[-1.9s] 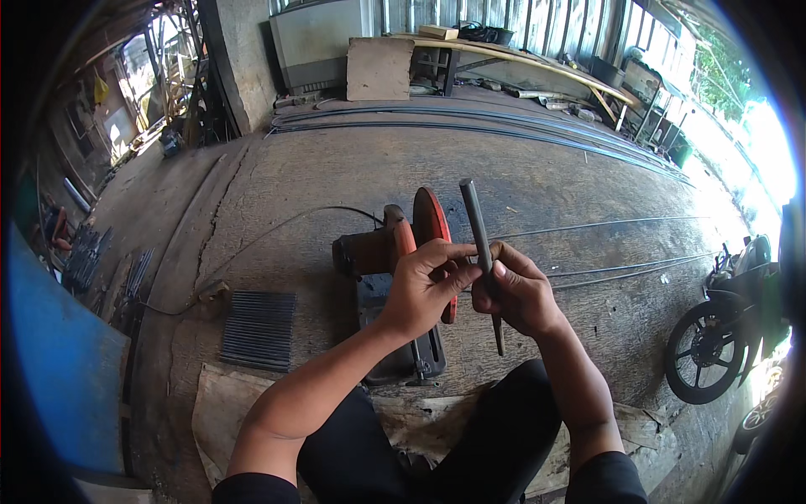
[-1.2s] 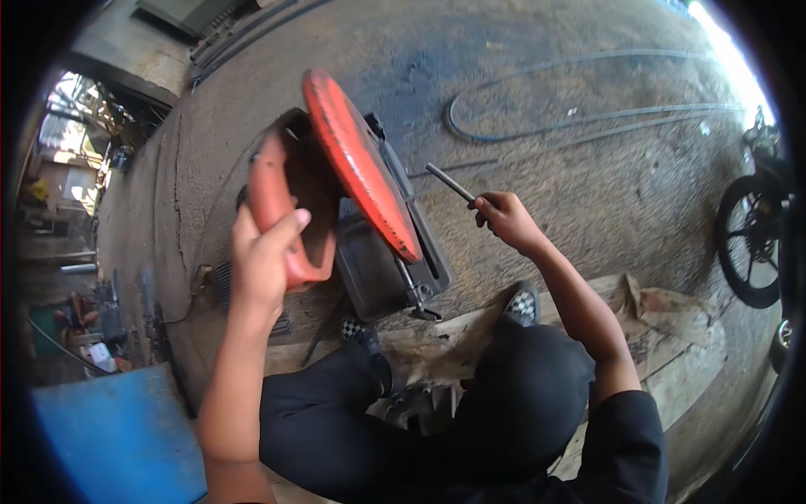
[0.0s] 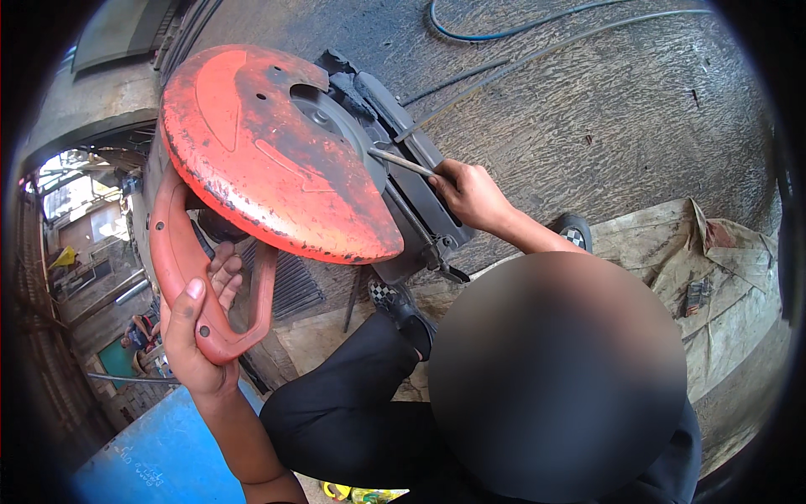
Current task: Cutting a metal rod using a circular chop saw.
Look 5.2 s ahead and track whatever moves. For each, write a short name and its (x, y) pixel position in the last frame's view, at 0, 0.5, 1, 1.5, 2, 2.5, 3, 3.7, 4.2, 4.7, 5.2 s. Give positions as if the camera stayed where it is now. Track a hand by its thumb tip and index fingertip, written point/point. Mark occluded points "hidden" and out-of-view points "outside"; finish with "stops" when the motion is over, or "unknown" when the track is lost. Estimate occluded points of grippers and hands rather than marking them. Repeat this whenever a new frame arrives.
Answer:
short cut steel rod: (436, 176) (472, 166) (115, 270) (109, 342) (118, 322) (135, 398) (308, 314) (307, 287) stops
red chop saw: (275, 176) (278, 178) (271, 160) stops
left hand: (187, 284)/(193, 240) (199, 271)/(197, 229) (240, 331)/(246, 263) (96, 328)/(104, 305) (112, 315)/(119, 293) (129, 378)/(144, 372) (304, 310)/(313, 311) (295, 286)/(298, 291) (299, 284)/(295, 275) (305, 289)/(304, 280) (305, 287)/(307, 285)
right hand: (433, 180)/(441, 181) (450, 168)/(449, 158) (96, 304)/(147, 250) (112, 394)/(116, 347) (104, 365)/(109, 327) (141, 403)/(125, 395) (260, 324)/(259, 317) (295, 298)/(295, 293) (294, 278)/(291, 272) (299, 275)/(294, 270) (300, 273)/(298, 269)

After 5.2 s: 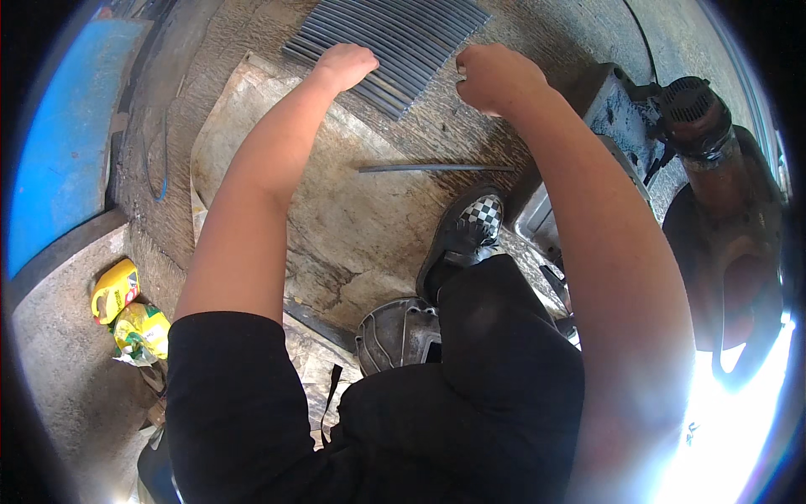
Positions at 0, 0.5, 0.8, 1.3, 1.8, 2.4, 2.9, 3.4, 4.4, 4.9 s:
left hand: (366, 67)/(366, 66) (362, 66)/(365, 65) (367, 69)/(369, 66) (361, 70)/(370, 66) (358, 70)/(365, 66) (383, 93)/(384, 90) (487, 140)/(497, 125) unknown
right hand: (480, 92)/(472, 80) (478, 94)/(468, 77) (479, 89)/(472, 79) (480, 90)/(472, 79) (477, 95)/(464, 77) (476, 94)/(461, 76) (522, 151)/(515, 129) (588, 283)/(590, 277) (556, 253)/(542, 243) (556, 255)/(544, 255)

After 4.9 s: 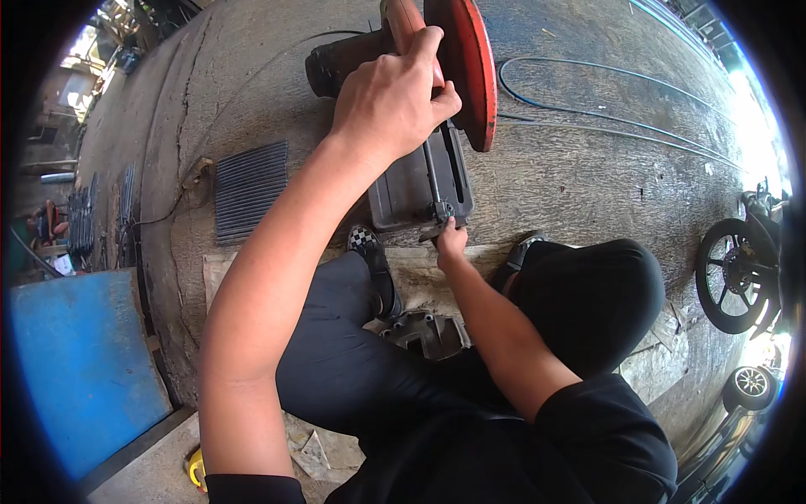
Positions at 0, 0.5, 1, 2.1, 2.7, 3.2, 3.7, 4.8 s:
red chop saw: (426, 63) (425, 65) (425, 65) (434, 60) (427, 25) (427, 13) (451, 28) (453, 42)
long steel rod: (611, 131) (611, 131) (611, 131) (611, 131) (611, 131) (611, 131) (574, 125) (558, 115)
left hand: (444, 87)/(430, 38) (445, 85)/(434, 35) (445, 84)/(431, 31) (456, 81)/(424, 13) (437, 12)/outside outside outside outside
right hand: (450, 215)/(452, 223) (450, 226)/(455, 229) (448, 218)/(443, 220) (496, 197)/(499, 196) (464, 40)/(479, 25) outside/(479, 3) (523, 136)/(521, 129) (444, 152)/(439, 139)

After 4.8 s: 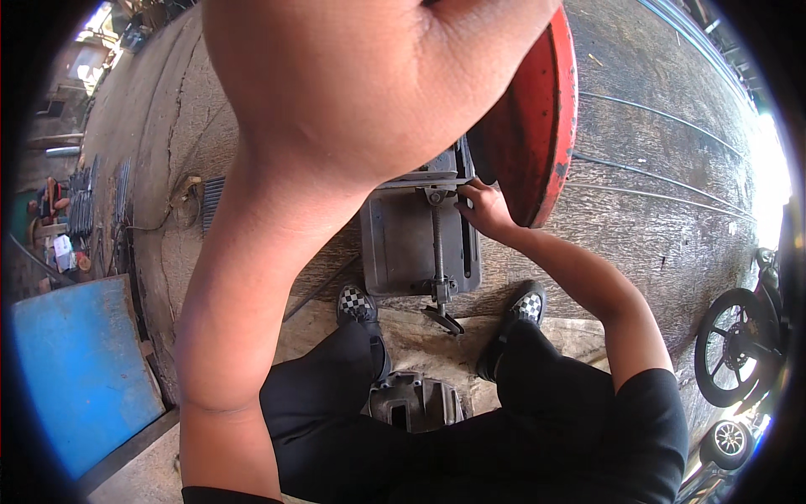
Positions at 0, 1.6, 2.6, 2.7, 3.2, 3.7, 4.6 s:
red chop saw: (504, 107) (503, 99) (486, 78) (452, 73) (497, 59) stops
long steel rod: (604, 188) (606, 185) (619, 192) (617, 188) (491, 179) stops
short dark steel rod: (321, 289) (321, 289) hidden hidden (313, 294) (320, 263) (338, 191)
left hand: outside outside (543, 29)/outside (456, 173)/outside (352, 270)/(347, 260) (330, 251)/(327, 253) (293, 187)/(298, 188)
right hand: (463, 204)/(461, 188) (521, 184)/(520, 180) (472, 193)/(472, 182) (465, 195)/(464, 181) (434, 215)/(433, 206) (440, 233)/(439, 224) (474, 204)/(461, 184)

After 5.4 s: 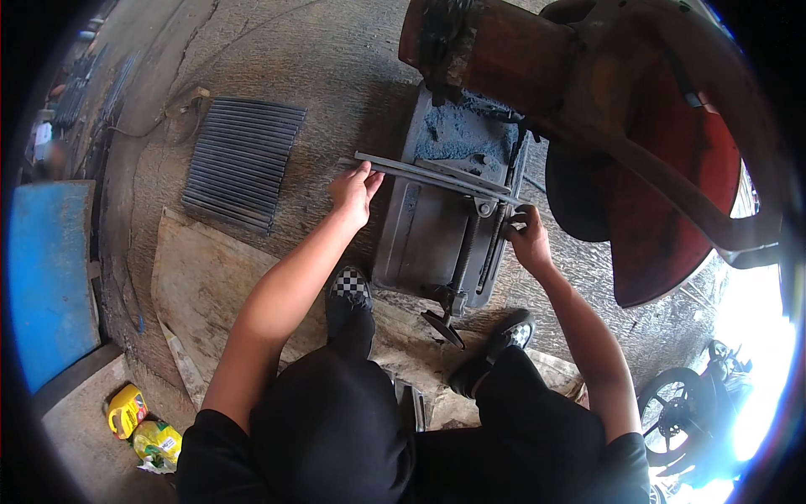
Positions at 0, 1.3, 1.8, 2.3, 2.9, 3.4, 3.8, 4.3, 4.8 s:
red chop saw: (623, 126) (623, 126) (634, 131) (639, 140) (647, 148) (628, 147) (563, 178) (564, 266) (545, 247)
left hand: (367, 161)/(366, 166) (382, 164)/(377, 167) (379, 163)/(374, 165) (380, 159)/(377, 161) (385, 158)/(380, 160) (382, 158)/(378, 159) (379, 156)/(374, 157) (367, 153)/(366, 147) (357, 156)/(367, 143)
right hand: (510, 228)/(520, 209) (527, 230)/(529, 226) (571, 222)/(579, 206) (598, 228)/(609, 210) (600, 149)/(611, 122) (645, 87)/(649, 61) (675, 122)/(683, 89) (578, 260)/(626, 223) (562, 263)/(616, 245)

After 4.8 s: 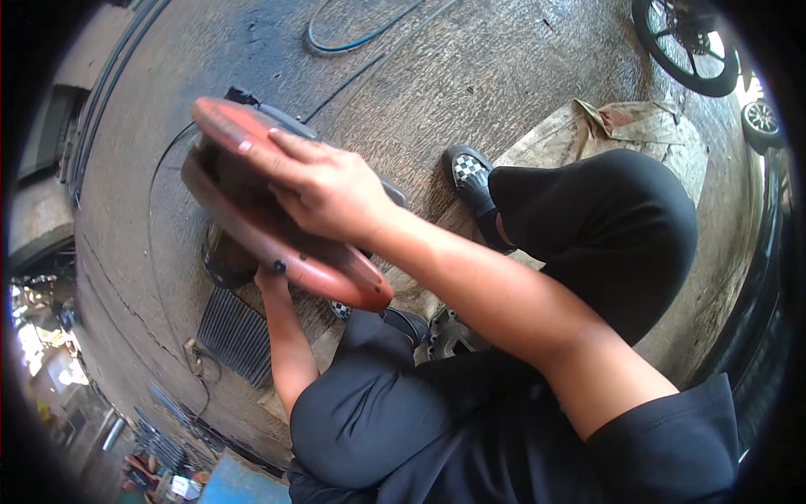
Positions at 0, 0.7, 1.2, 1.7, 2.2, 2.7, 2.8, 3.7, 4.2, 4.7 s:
red chop saw: (271, 195) (266, 189) (264, 205) (283, 228) (295, 216) (287, 211) (296, 206) (296, 204) (300, 201) (305, 208)
left hand: (264, 254)/(260, 240) (241, 289)/(245, 274) (260, 248)/(263, 234) (250, 248)/(253, 239) (249, 245)/(253, 237) (252, 246)/(252, 235) (252, 248)/(253, 237) stops
right hand: (269, 196)/(234, 157) (270, 213)/(242, 175) (263, 192)/(235, 156) (228, 154)/(212, 131) (255, 174)/(247, 131) (272, 170)/(262, 127) (275, 169)/(265, 127) (271, 172)/(261, 129) (275, 167)/(262, 127) (271, 170)/(251, 134)

